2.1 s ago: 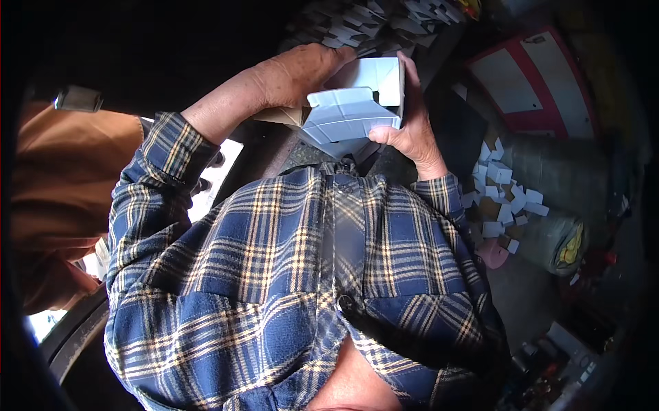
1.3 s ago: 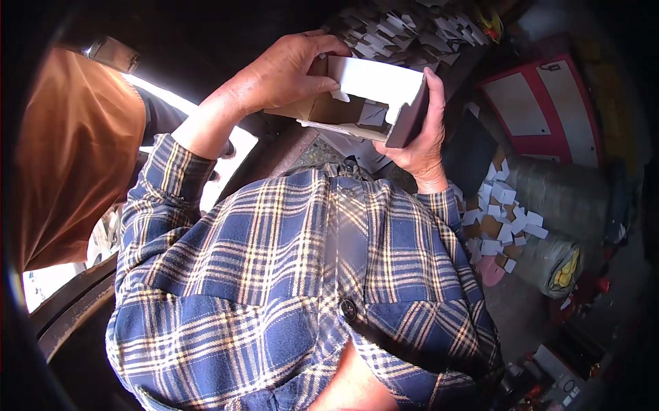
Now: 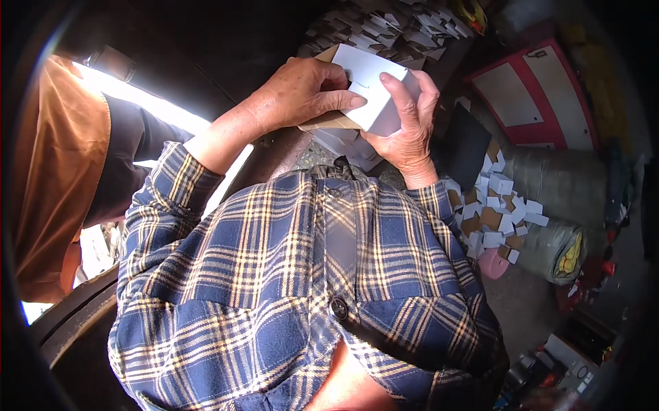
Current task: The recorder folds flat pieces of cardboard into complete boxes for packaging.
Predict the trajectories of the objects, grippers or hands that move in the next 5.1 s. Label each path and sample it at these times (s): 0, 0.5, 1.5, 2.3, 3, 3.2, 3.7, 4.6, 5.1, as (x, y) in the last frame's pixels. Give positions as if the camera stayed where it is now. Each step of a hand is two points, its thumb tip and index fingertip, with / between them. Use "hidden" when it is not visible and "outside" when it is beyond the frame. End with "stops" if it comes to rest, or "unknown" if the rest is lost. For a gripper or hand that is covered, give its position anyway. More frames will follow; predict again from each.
white cardboard box: (366, 90) (371, 84) (366, 100) (359, 95) (364, 109) (359, 116) (358, 111) (361, 103) (362, 104)
left hand: (358, 104)/(339, 103) (297, 49)/(304, 33) (332, 127)/(332, 105) (338, 103)/(328, 59) (356, 135)/(348, 101) (351, 138)/(347, 110) (343, 119)/(330, 104) (336, 149)/(335, 90) (336, 126)/(335, 95)
right hand: (366, 124)/(385, 76) (379, 129)/(414, 83) (372, 168)/(419, 88) (358, 144)/(389, 95) (351, 153)/(379, 108) (351, 156)/(374, 114) (346, 152)/(366, 105) (354, 140)/(390, 104) (359, 142)/(374, 100)

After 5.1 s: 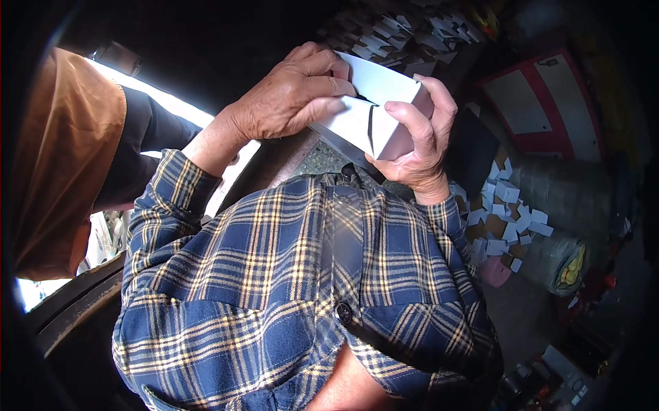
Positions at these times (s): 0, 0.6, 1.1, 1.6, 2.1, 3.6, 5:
white cardboard box: (369, 105) (357, 117) (359, 117) (366, 115) (368, 109) (315, 129) (297, 139)
left hand: (345, 124)/(345, 95) (338, 96)/(347, 72) (343, 94)/(373, 66) (346, 93)/(361, 71) (347, 109)/(353, 104) (345, 93)/(349, 81) (306, 119)/(320, 99)
right hand: (365, 139)/(379, 102) (360, 150)/(365, 108) (362, 148)/(363, 107) (379, 153)/(386, 107) (373, 147)/(384, 98) (363, 119)/(349, 106) (325, 154)/(326, 123)

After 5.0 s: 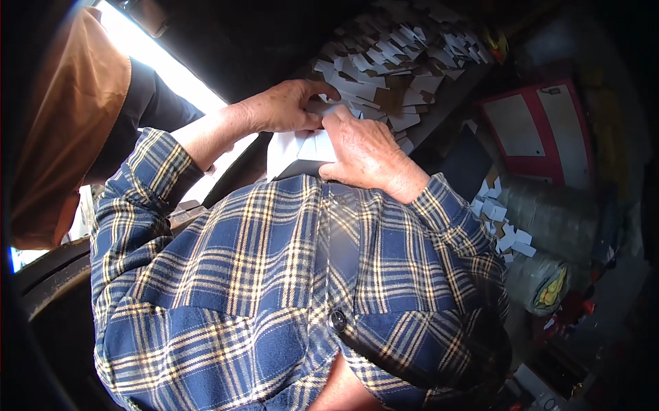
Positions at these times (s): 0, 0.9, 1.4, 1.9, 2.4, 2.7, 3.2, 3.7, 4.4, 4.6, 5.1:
white cardboard box: (307, 144) (329, 136) (361, 74) (369, 72) (361, 101) (364, 105) (370, 98) (360, 68) (375, 83) (379, 81) (366, 93)
left hand: (318, 125)/(334, 107) (330, 130)/(340, 108) (346, 92)/(360, 36) (343, 98)/(379, 41) (334, 134)/(367, 80) (350, 139)/(386, 67) (342, 132)/(363, 53) (334, 96)/(331, 71) (360, 87)/(362, 71) (337, 70)/(336, 51) (345, 73)/(347, 83)
right hand: (332, 162)/(337, 132) (352, 165)/(352, 102) (374, 114)/(393, 48) (385, 113)/(393, 46) (376, 143)/(387, 75) (376, 140)/(399, 78) (378, 136)/(413, 77) (366, 96)/(413, 52) (373, 101)/(396, 61) (380, 100)/(408, 64) (372, 111)/(361, 87)

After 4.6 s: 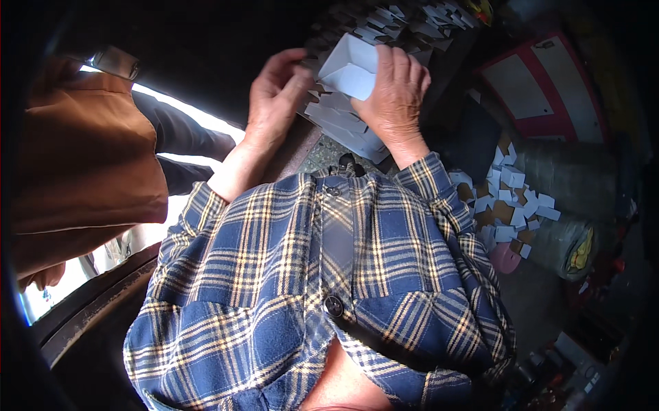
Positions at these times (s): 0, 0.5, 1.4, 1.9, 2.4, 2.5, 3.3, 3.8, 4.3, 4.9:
white cardboard box: (355, 70) (344, 85) (342, 65) (365, 107) (345, 88) (330, 64) (302, 54) (299, 49) (313, 46) (318, 40)
left hand: (308, 71)/(305, 53) (317, 72)/(326, 79) (333, 126)/(311, 62) (334, 128)/(337, 68) (323, 124)/(323, 63) (314, 101)/(289, 44) (272, 70)/(301, 62) (264, 78)/(302, 62) (286, 75)/(313, 57) (288, 73)/(309, 55)
right hand: (362, 88)/(378, 47) (356, 101)/(335, 81) (378, 124)/(388, 72) (358, 107)/(354, 77) (371, 79)/(365, 66) (346, 108)/(349, 63) (322, 100)/(336, 85) (306, 94)/(325, 82) (314, 94)/(328, 68) (325, 88)/(327, 67)

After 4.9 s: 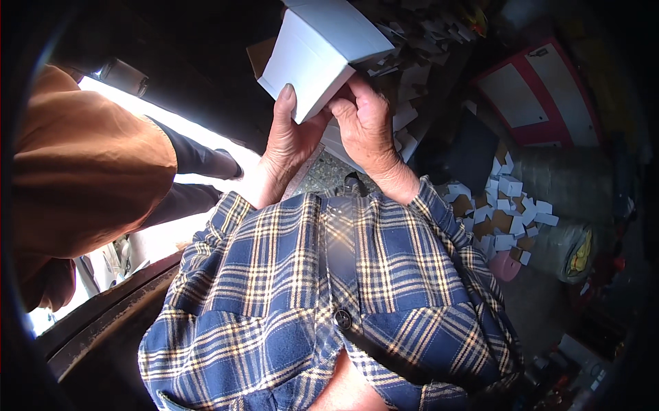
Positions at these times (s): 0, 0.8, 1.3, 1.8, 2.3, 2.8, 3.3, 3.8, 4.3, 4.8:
white cardboard box: (321, 57) (351, 93) (347, 126) (346, 119) (350, 72) (363, 54) (359, 78) (378, 112) (539, 179) hidden
left hand: (292, 89)/(311, 70) (321, 85)/(335, 92) (340, 123)/(333, 106) (341, 124)/(336, 104) (341, 71)/(328, 54) (349, 55)/(336, 43) (342, 104)/(365, 66) (354, 133)/(384, 108) (327, 157)/(338, 131) (324, 168)/(331, 154)
right hand: (329, 105)/(330, 84) (382, 120)/(389, 105) (370, 138)/(372, 138) (376, 134)/(360, 117) (374, 95)/(359, 68) (388, 91)/(410, 51) (385, 99)/(417, 78) (392, 128)/(392, 113) (538, 190)/(539, 194) (386, 174)/(387, 168)

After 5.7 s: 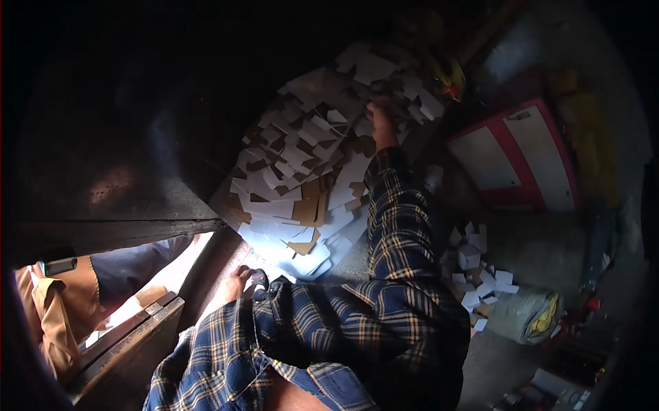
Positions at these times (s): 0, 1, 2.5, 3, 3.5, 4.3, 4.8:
white cardboard box: (373, 68) (349, 93) (201, 259) (214, 252) (205, 264) (201, 281) (205, 279)
left hand: (248, 299)/(249, 283) (245, 272)/(247, 256) (156, 225)/(177, 213) (194, 193)/(202, 178) (171, 267)/(170, 240) (191, 276)/(190, 260) (189, 274)/(188, 260)
right hand: (375, 40)/(372, 39) (363, 117)/(358, 109) (230, 246)/(217, 229) (230, 263)/(228, 252) (240, 245)/(238, 238) (239, 255)/(224, 256) (250, 251)/(231, 253)

